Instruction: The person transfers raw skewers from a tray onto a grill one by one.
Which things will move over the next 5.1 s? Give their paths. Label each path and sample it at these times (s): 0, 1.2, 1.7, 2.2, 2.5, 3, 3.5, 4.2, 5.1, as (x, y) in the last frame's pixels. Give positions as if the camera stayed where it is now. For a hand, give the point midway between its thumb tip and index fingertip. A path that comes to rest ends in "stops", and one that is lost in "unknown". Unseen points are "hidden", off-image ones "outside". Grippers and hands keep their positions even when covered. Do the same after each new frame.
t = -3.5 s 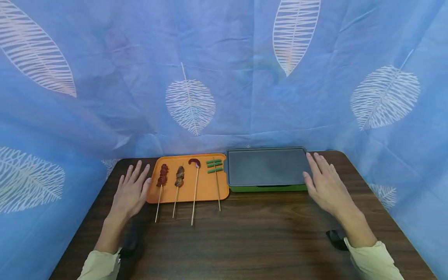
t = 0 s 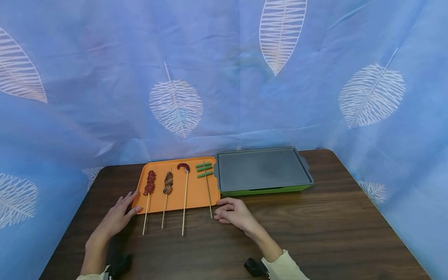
green bean skewer: (207, 182) (207, 182) (206, 181) (206, 182) (201, 182) (202, 180) (210, 179) (220, 176) (231, 175)
right hand: (222, 208) (215, 205) (213, 206) (213, 208) (210, 211) (212, 211) (220, 210) (230, 207) (241, 203)

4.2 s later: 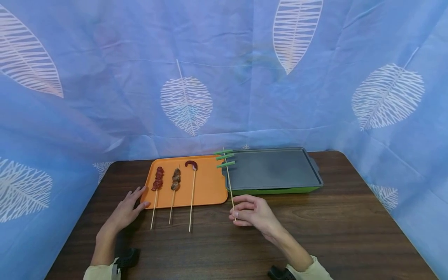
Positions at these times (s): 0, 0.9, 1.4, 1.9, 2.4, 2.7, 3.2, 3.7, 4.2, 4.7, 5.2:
green bean skewer: (228, 174) (240, 174) stops
right hand: (238, 206) (249, 202) (249, 201) (250, 200) (259, 190) (256, 190) (239, 188) (219, 193) (206, 201) (203, 209) (201, 210)

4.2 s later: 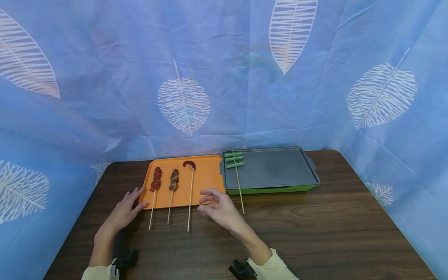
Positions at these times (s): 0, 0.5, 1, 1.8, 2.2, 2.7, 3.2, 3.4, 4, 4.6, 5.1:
curved red octopus tentacle skewer: (191, 190) (191, 190) (191, 190) (191, 189) (191, 189) (194, 188) (191, 184) (192, 184) (200, 183) (216, 179) (234, 180)
right hand: (204, 199) (201, 208) (199, 209) (194, 208) (195, 206) (197, 207) (195, 207) (197, 208) (207, 208) (224, 206) (243, 206)

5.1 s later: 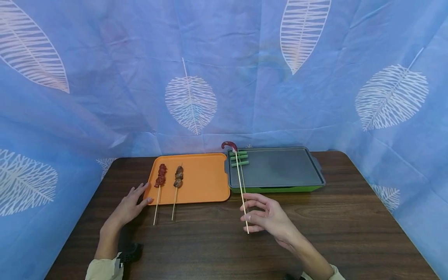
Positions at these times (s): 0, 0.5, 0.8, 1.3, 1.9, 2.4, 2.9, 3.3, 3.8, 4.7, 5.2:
curved red octopus tentacle skewer: (239, 179) (254, 178) (259, 179) (264, 182) stops
right hand: (248, 205) (263, 204) (267, 204) (271, 204) (273, 203) (274, 201) (279, 195) (274, 191) (263, 189) (223, 200) (199, 208)

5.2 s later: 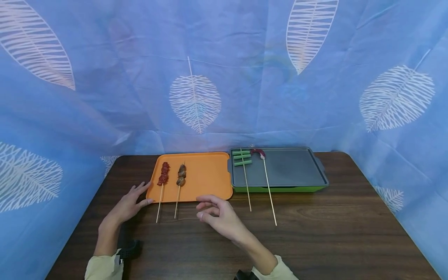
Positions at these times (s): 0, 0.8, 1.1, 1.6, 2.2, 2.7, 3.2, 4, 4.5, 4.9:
brown meat skewer: (181, 184) (181, 184) (181, 184) (181, 184) (180, 184) (181, 183) (182, 184) (184, 178) (192, 178) (207, 177)
right hand: (202, 206) (195, 206) (190, 205) (186, 204) (182, 201) (182, 202) (183, 205) (190, 206) (201, 209) (217, 209)

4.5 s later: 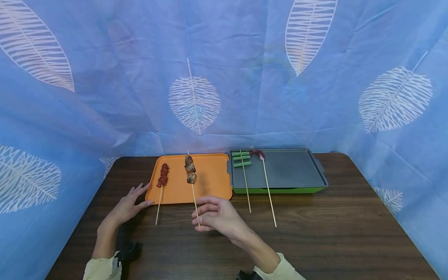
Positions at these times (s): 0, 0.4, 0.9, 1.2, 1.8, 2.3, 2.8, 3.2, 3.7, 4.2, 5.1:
brown meat skewer: (192, 180) (206, 179) (224, 176) (239, 171) (256, 165) (268, 164) (275, 169) stops
right hand: (201, 211) (217, 211) (236, 207) (250, 201) (266, 194) (280, 191) (286, 192) (286, 194) (285, 195) (286, 195) (292, 187)

